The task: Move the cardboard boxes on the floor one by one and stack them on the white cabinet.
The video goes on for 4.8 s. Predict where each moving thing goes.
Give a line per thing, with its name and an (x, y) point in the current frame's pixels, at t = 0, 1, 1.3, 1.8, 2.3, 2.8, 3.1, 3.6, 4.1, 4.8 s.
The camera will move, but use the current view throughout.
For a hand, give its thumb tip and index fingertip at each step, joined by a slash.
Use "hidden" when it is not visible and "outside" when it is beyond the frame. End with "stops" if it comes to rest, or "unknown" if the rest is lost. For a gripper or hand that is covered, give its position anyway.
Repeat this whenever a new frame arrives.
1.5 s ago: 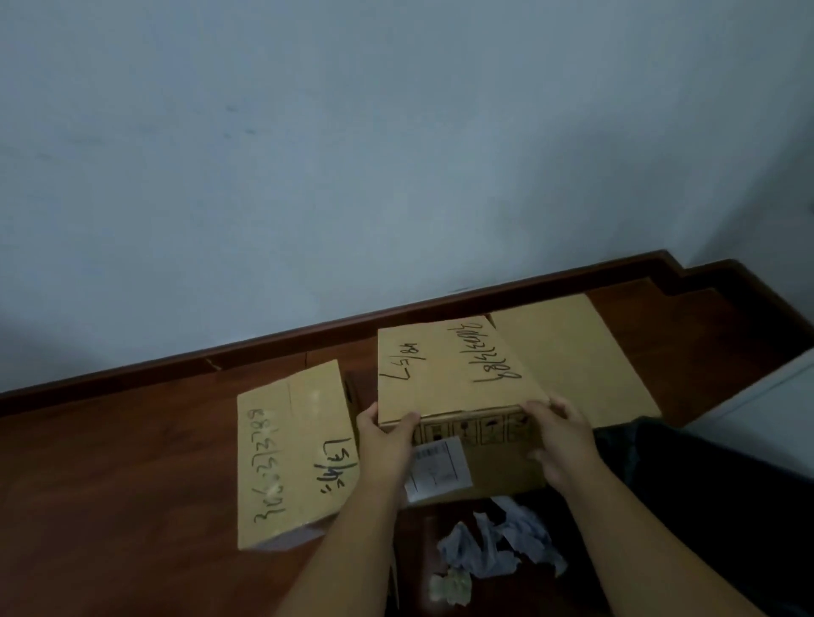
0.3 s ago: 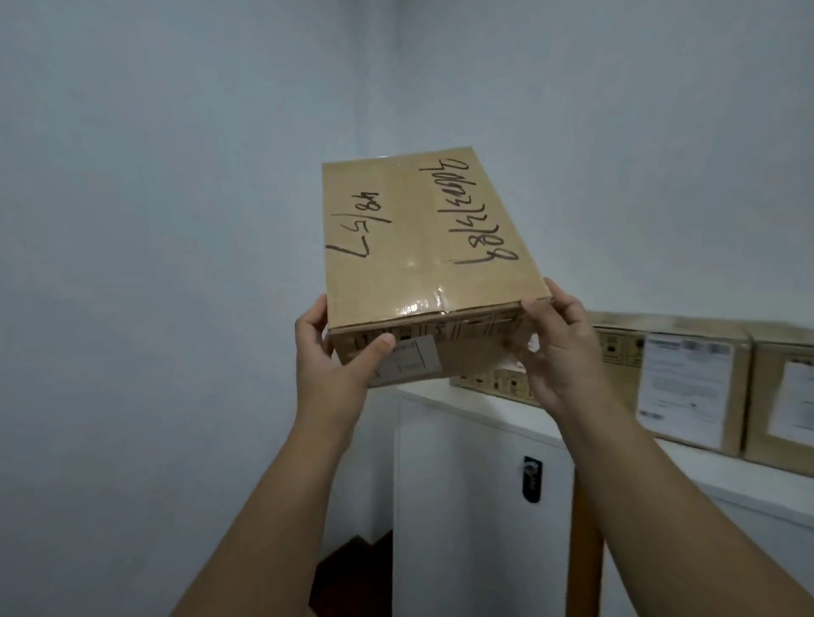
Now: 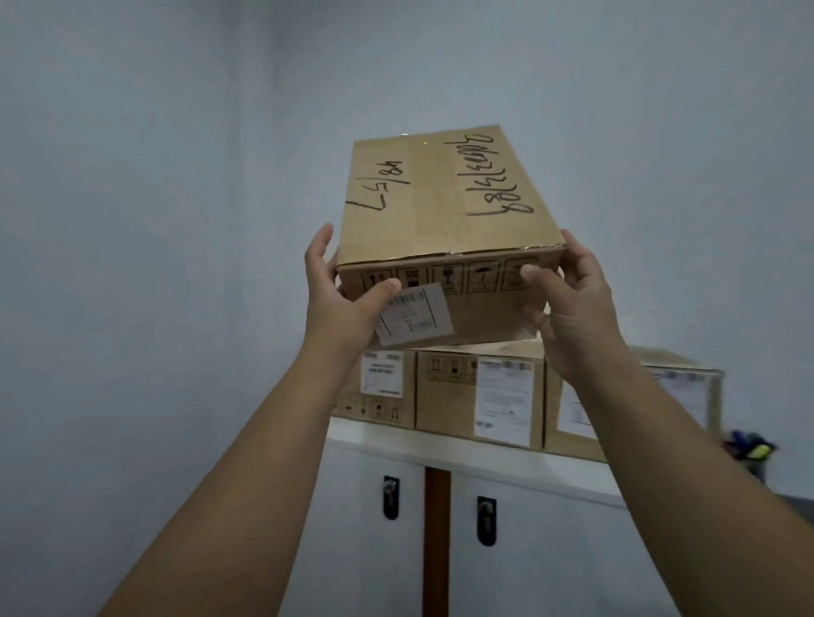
cardboard box marked 48/57: (445, 239) (644, 308) stops
left hand: (396, 281)/(337, 226) (562, 342)/(554, 319) (563, 340)/(556, 333) (547, 352)/(560, 342) (490, 384)/(493, 357) (235, 490)/(229, 465) outside/(104, 609) outside outside outside
right hand: (522, 272)/(553, 234) (720, 343)/(750, 301) (719, 360)/(731, 339) (715, 360)/(727, 341) (631, 356)/(615, 344) (342, 445)/(327, 452) (217, 558)/(208, 568) outside outside outside

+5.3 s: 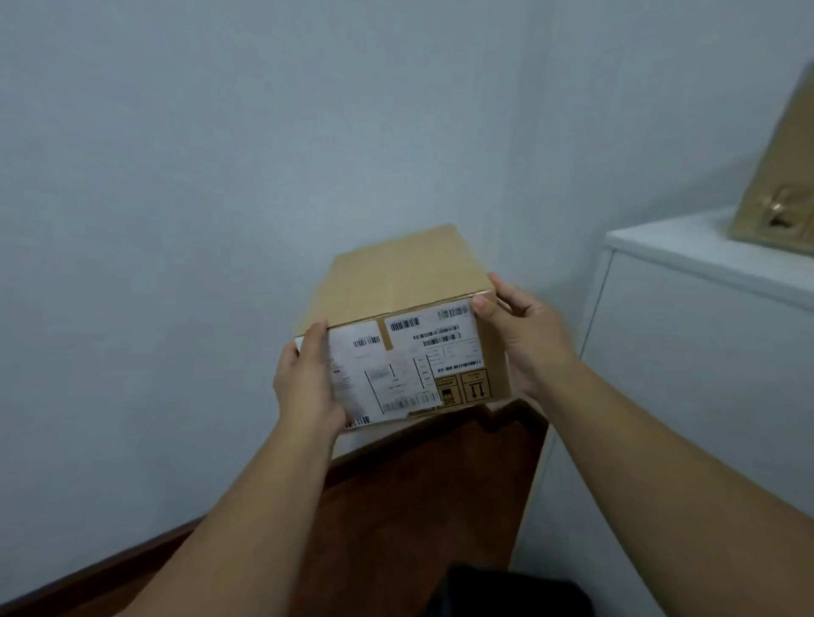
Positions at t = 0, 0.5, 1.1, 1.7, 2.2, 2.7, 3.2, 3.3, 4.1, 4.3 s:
left hand: (326, 321)/(328, 335) outside unknown

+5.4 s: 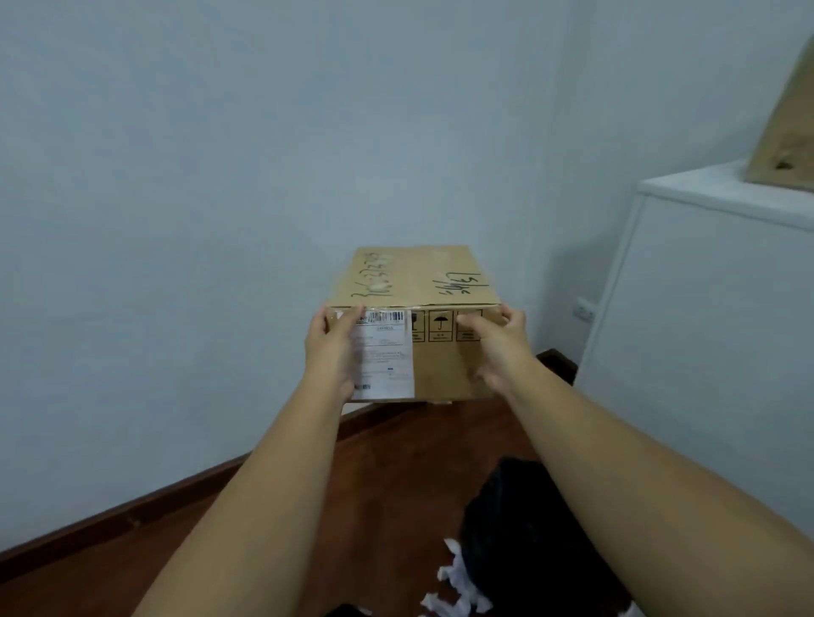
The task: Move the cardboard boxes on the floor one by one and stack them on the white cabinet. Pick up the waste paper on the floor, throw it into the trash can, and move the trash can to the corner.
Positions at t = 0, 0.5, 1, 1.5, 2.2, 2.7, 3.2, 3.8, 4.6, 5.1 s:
cardboard box marked 54/57: (413, 324) outside hidden outside outside hidden hidden hidden hidden hidden
crumpled white paper: outside outside outside outside outside outside outside outside (434, 607) (467, 496)
left hand: (365, 310)/(358, 317) (571, 34)/outside outside outside outside (707, 331)/(694, 304) (487, 570)/(474, 535) outside outside/(424, 616) (475, 570)/(450, 513)
right hand: (456, 316)/(486, 304) outside unknown

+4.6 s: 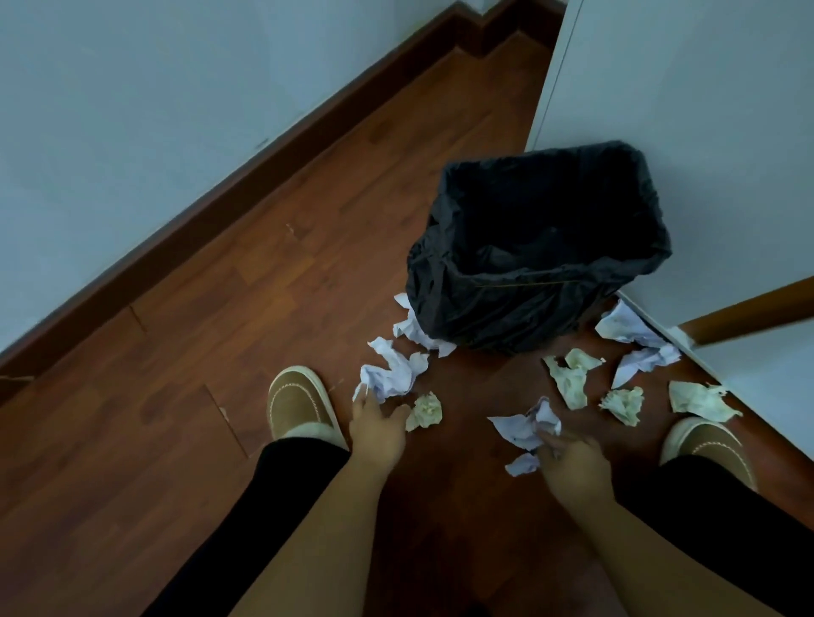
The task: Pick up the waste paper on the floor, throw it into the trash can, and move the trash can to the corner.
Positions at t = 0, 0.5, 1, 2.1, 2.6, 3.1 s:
crumpled white paper: (389, 373) (380, 248) (524, 220) hidden hidden hidden
crumpled white paper: (527, 433) (609, 388) (605, 184) (517, 240) stops
crumpled yellow paper: (425, 411) (425, 411) (425, 411) (431, 419) (447, 404) (498, 275)
crumpled yellow paper: (572, 377) (572, 377) (572, 377) (572, 377) (539, 377) (552, 403)
left hand: (406, 401)/(379, 385) (407, 358)/(342, 287) (495, 298)/(475, 242) (450, 454)/(430, 417) (444, 416)/(464, 407) (532, 324)/(536, 292)
right hand: (546, 453)/(531, 433) (657, 409)/(682, 374) (714, 174)/(768, 134) (541, 403)/(567, 382) (534, 381)/(529, 364) (573, 371)/(566, 377)

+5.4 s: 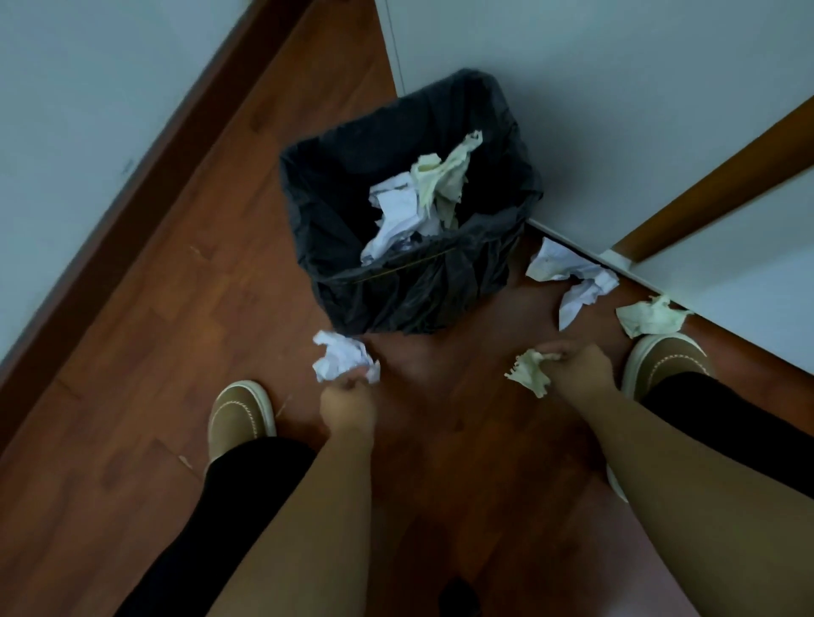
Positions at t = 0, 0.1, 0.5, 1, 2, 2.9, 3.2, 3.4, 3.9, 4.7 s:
trash can with black liner: (410, 204) (410, 204) (410, 204) (410, 204) (410, 204) (410, 204) (410, 204) (410, 204) (410, 204) (409, 227)
crumpled white paper: hidden (336, 376) (98, 52) (432, 168) (432, 168) (432, 168) (432, 168) (432, 168) hidden hidden
crumpled white paper: (572, 279) (572, 279) (572, 279) (572, 279) (572, 279) (619, 228) (296, 33) (334, 198) (332, 187) (367, 219)
crumpled yellow paper: (532, 370) (524, 354) (592, 98) hidden hidden hidden hidden hidden hidden hidden
crumpled yellow paper: (651, 317) (651, 317) hidden hidden (650, 316) (693, 320) (629, 153) (494, 110) (462, 148) (462, 148)
right hand: (546, 362)/(537, 356) (541, 341)/(534, 331) (651, 92)/(672, 51) (642, 251)/(640, 231) (628, 338)/(626, 335) (700, 318)/(721, 313) (672, 133)/(675, 103) (507, 107)/(519, 56) (521, 142)/(532, 122) (525, 212)/(529, 220)

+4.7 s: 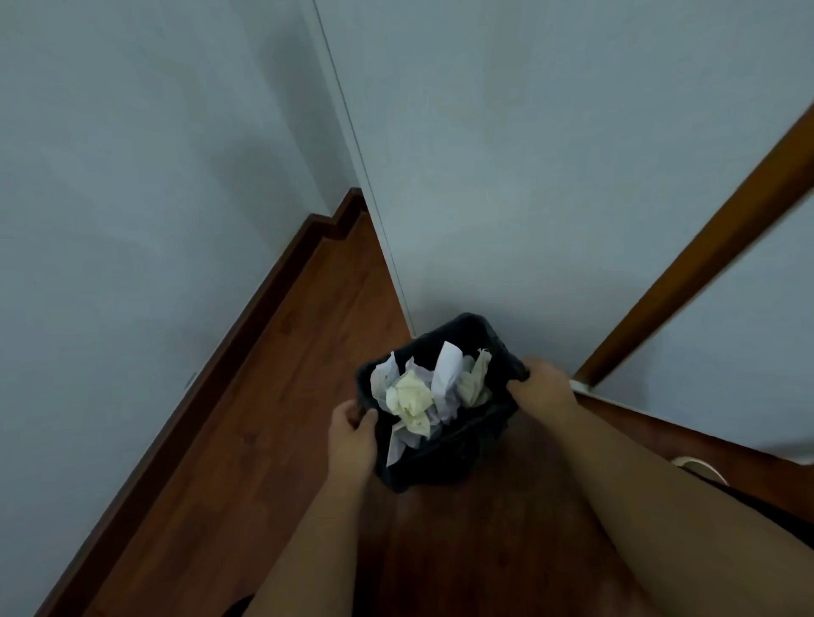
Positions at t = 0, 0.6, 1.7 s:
trash can with black liner: (440, 402) (616, 464) outside
left hand: (371, 411)/(360, 402) (534, 447)/(544, 432) (791, 462)/(772, 425)
right hand: (510, 380)/(513, 385) (742, 513)/(721, 497) outside

